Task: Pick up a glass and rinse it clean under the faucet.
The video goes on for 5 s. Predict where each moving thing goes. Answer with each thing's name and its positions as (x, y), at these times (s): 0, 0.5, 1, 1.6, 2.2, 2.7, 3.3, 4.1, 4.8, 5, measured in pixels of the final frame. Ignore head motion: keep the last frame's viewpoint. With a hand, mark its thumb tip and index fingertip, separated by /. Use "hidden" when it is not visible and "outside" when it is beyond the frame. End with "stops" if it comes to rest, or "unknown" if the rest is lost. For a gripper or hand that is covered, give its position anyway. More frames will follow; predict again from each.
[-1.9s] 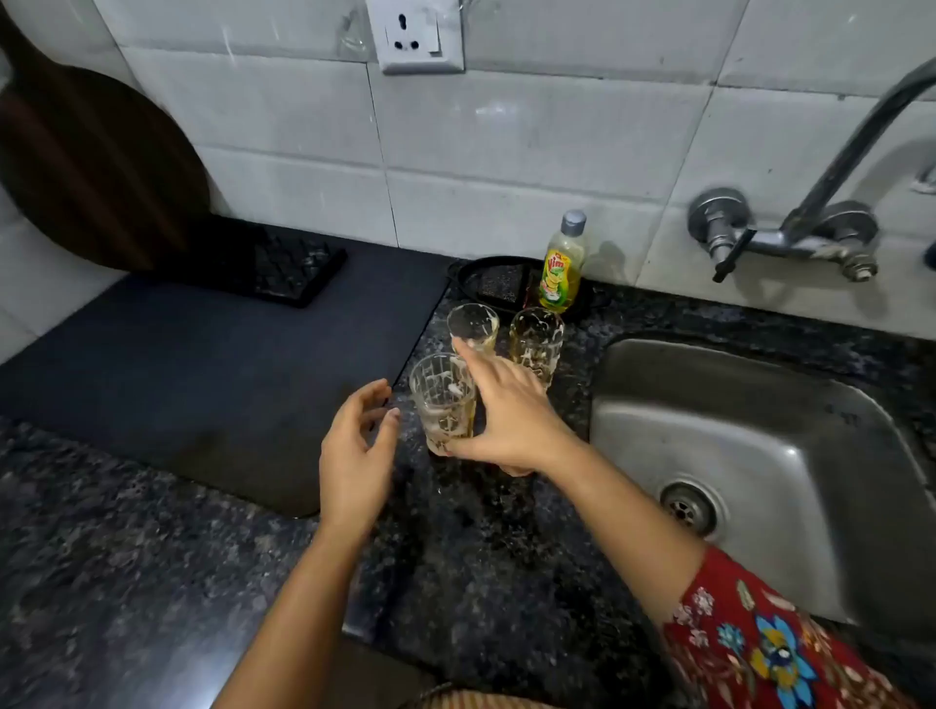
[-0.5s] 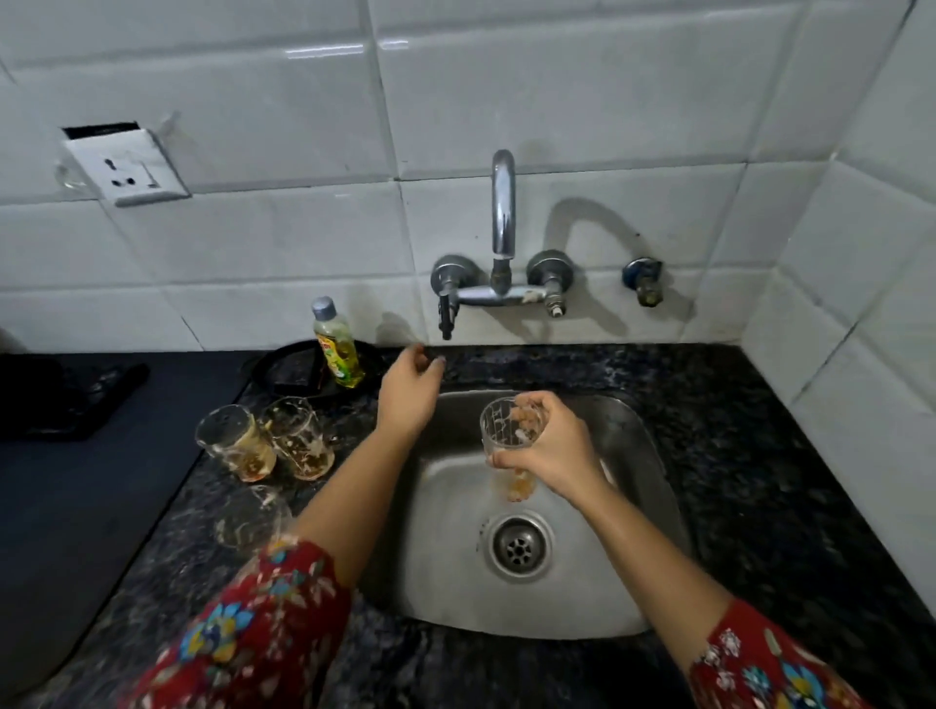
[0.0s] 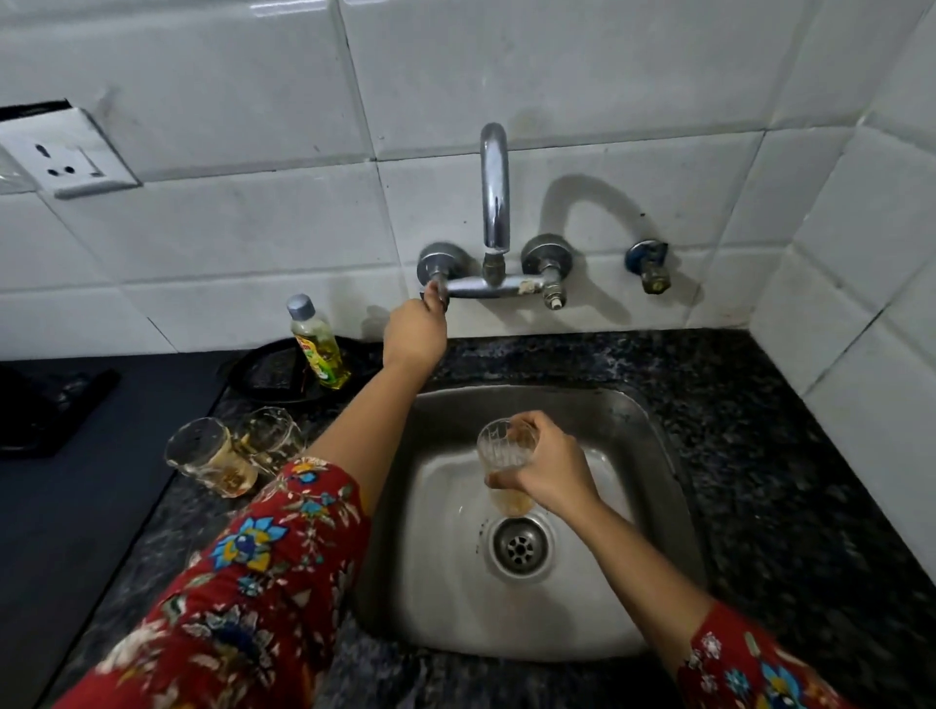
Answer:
clear ribbed drinking glass: (509, 465) (502, 476) (497, 499) (494, 493) (494, 500) (494, 490) (483, 503) (496, 475) (486, 479) (486, 467)
metal faucet lever handle: (437, 297) (428, 313) stops
left hand: (429, 283)/(433, 324) (488, 532)/(501, 461) (493, 535)/(504, 477) (512, 520)/(507, 474) (523, 523)/(514, 479) (515, 518)/(509, 480) (474, 529)/(479, 482) (502, 525)/(518, 460) (517, 500)/(506, 457) (514, 492)/(500, 451)
right hand: (482, 482)/(511, 424) (491, 497)/(502, 439) (513, 500)/(487, 478) (507, 511)/(489, 504) (517, 506)/(499, 495) (514, 509)/(500, 509) (482, 530)/(459, 507) (507, 505)/(519, 493) (502, 493)/(491, 485) (494, 478)/(486, 470)

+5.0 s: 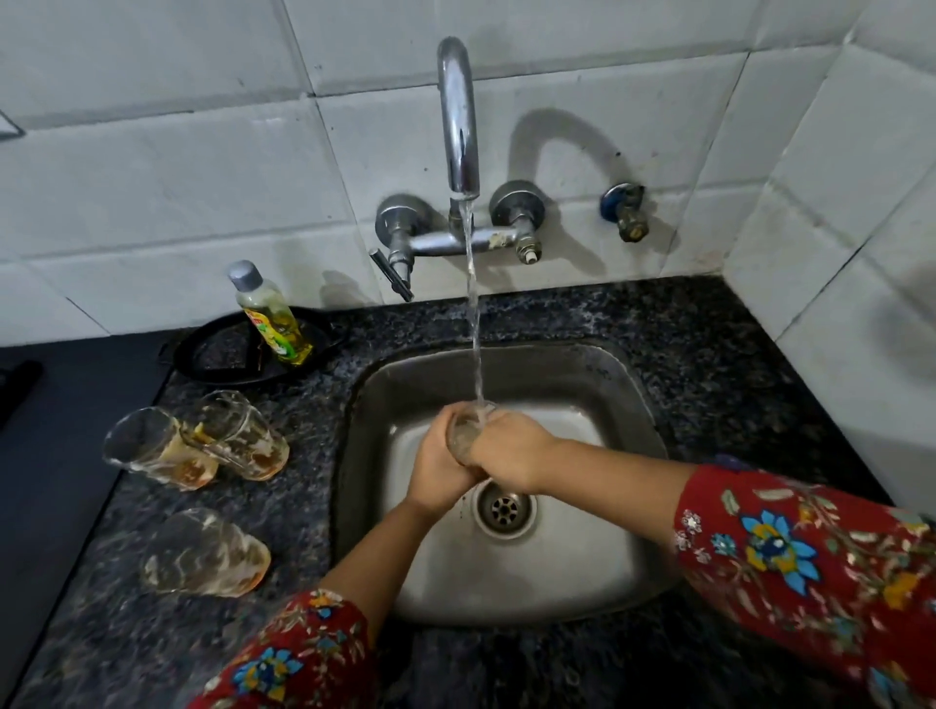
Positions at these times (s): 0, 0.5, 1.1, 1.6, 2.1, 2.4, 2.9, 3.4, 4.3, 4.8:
clear ribbed drinking glass: (468, 434) (477, 448) (420, 508) (475, 448) (480, 396) (474, 405) (478, 421) (477, 410) (475, 404) (464, 426)
left hand: (498, 458)/(481, 417) (502, 488)/(497, 429) (403, 532)/(420, 485) (493, 488)/(498, 433) (503, 413)/(489, 391) (504, 429)/(493, 405) (507, 439)/(491, 404) (502, 422)/(489, 398) (507, 428)/(492, 388) (498, 434)/(487, 401)
right hand: (477, 445)/(468, 437) (486, 457)/(477, 452) (488, 521)/(462, 522) (487, 438)/(482, 438) (462, 376)/(470, 378) (464, 385)/(471, 394) (474, 389)/(478, 404) (465, 375)/(477, 394) (468, 361)/(475, 388) (464, 371)/(471, 397)

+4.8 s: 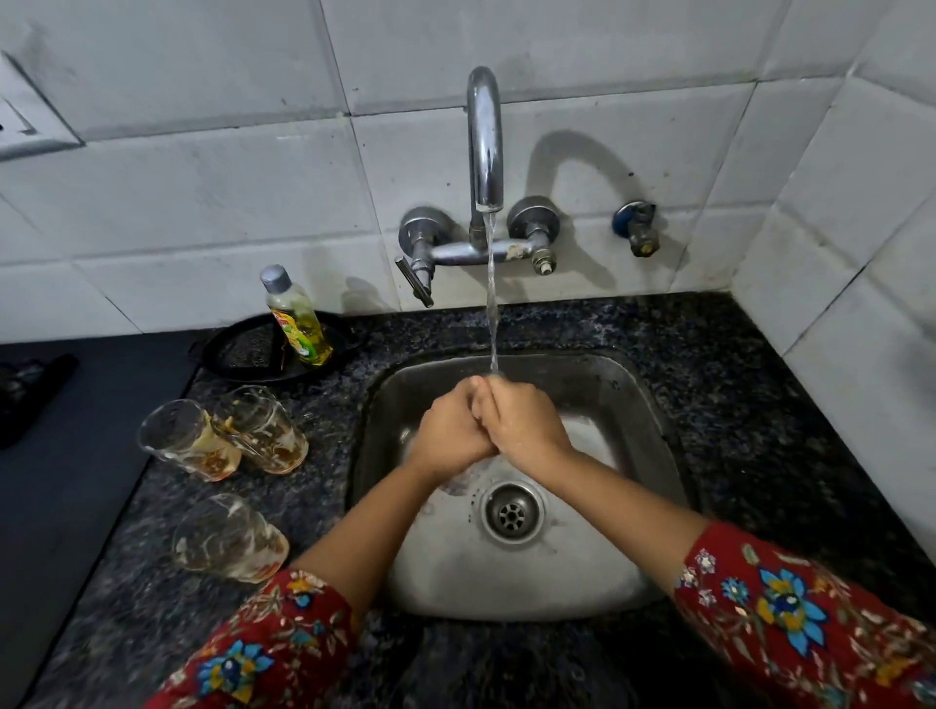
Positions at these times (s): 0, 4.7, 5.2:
clear ribbed drinking glass: (477, 427) (519, 418) (509, 461)
right hand: (479, 374)/(484, 400) (482, 440)/(509, 397) (483, 479)/(508, 425)

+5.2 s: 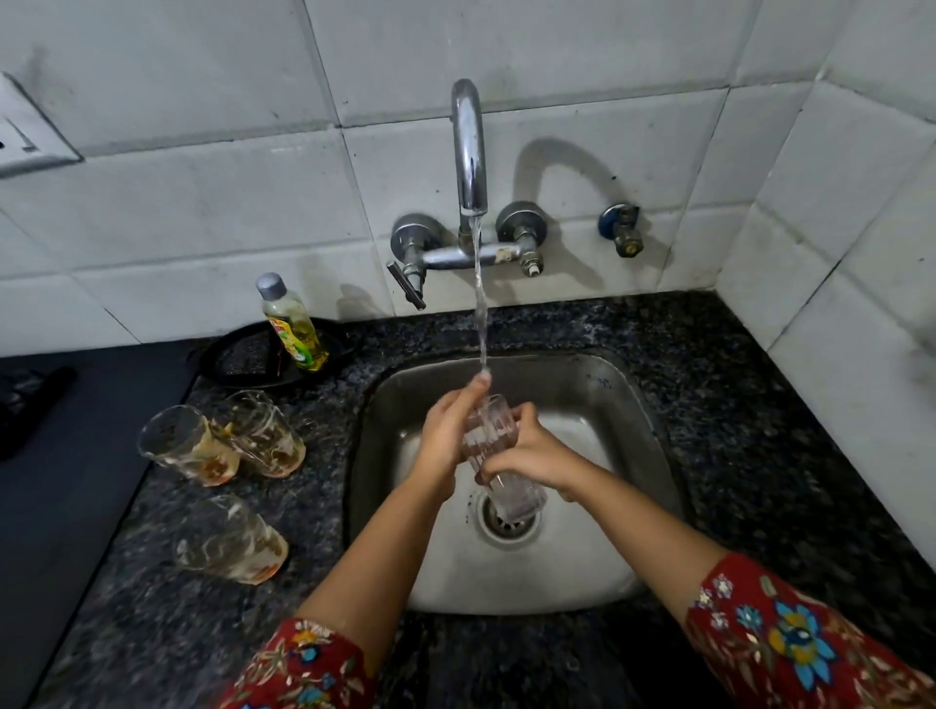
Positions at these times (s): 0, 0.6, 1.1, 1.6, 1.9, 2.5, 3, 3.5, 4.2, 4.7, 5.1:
clear ribbed drinking glass: (502, 458) (462, 423) (502, 428) (495, 414) (496, 439) (509, 439) (516, 446) (511, 417) (369, 349) (50, 330) outside
right hand: (477, 476)/(500, 423) (436, 428)/(463, 386) (497, 488)/(516, 413) (465, 440)/(482, 394) (475, 478)/(482, 422) (497, 474)/(509, 411) (528, 481)/(515, 418) (480, 450)/(506, 381) (353, 325)/(366, 326) outside/(26, 298) outside

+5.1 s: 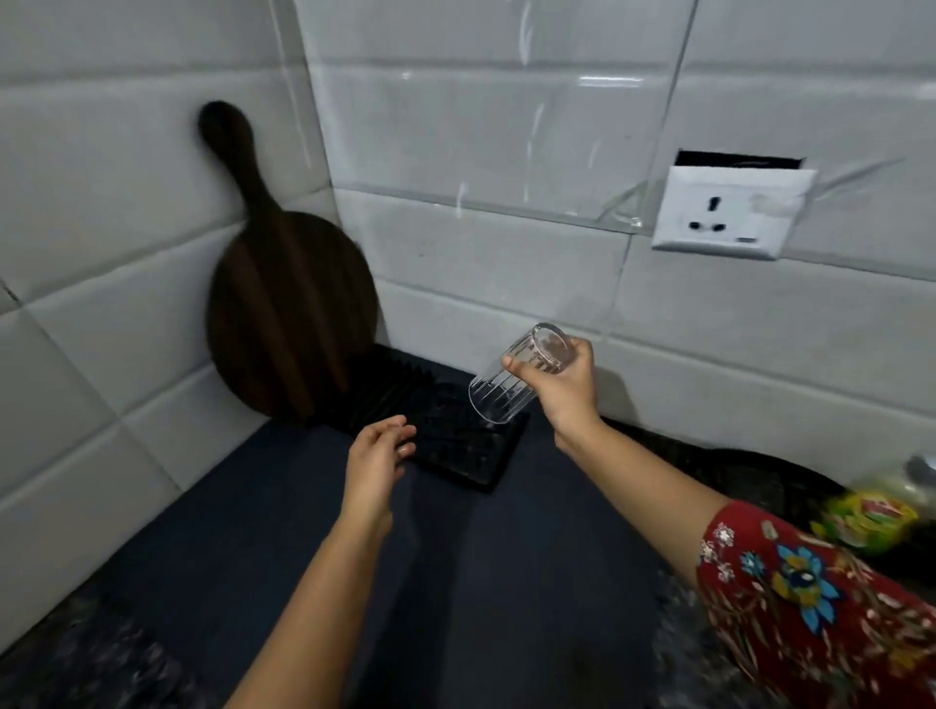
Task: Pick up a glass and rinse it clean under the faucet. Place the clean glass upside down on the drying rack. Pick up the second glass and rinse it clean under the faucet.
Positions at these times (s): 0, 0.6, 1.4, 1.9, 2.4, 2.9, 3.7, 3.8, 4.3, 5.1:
clear ribbed drinking glass: (519, 374) (448, 369) (442, 380) (442, 380) (442, 380) (442, 380) hidden hidden hidden hidden
clear drinking glass with brown residue: (891, 674) (891, 674) (891, 674) (891, 674) (891, 674) (916, 681) outside outside outside outside
left hand: (397, 425)/(406, 416) (388, 422)/(385, 411) (444, 404)/(447, 387) (867, 649)/(878, 625) outside outside outside outside outside outside
right hand: (501, 359)/(547, 341) (426, 366)/(457, 335) (528, 352)/(527, 343) outside outside outside/(934, 647) outside outside outside outside

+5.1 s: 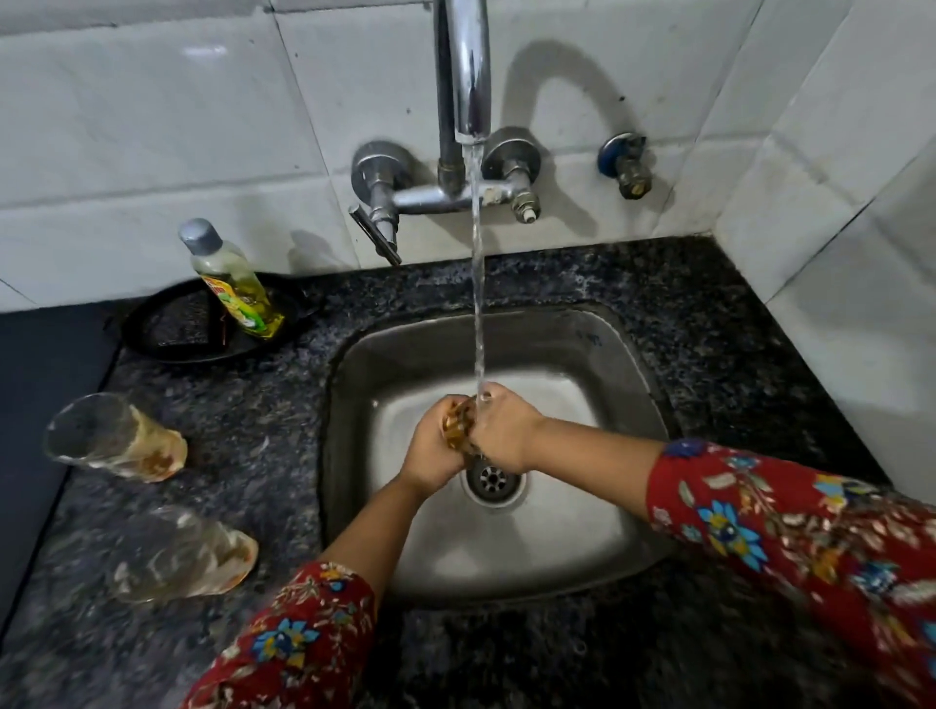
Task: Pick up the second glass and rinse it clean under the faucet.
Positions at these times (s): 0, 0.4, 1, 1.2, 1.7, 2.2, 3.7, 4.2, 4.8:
clear drinking glass with brown residue: (462, 425) (465, 438) (472, 439) (478, 430) (476, 425) (475, 429) (470, 428) (477, 421) (434, 464)
left hand: (476, 450)/(474, 414) (471, 474)/(473, 426) (481, 476)/(481, 421) (486, 462)/(482, 418) (486, 473)/(483, 418) (492, 469)/(486, 421) (483, 472)/(487, 416) (487, 475)/(490, 416) (411, 496)/(420, 443)
right hand: (487, 442)/(492, 443) (489, 454)/(493, 456) (500, 445)/(493, 448) (491, 464)/(485, 456) (497, 454)/(496, 455) (493, 453)/(489, 454) (499, 437)/(500, 443) (496, 456)/(492, 454) (497, 509)/(463, 481)

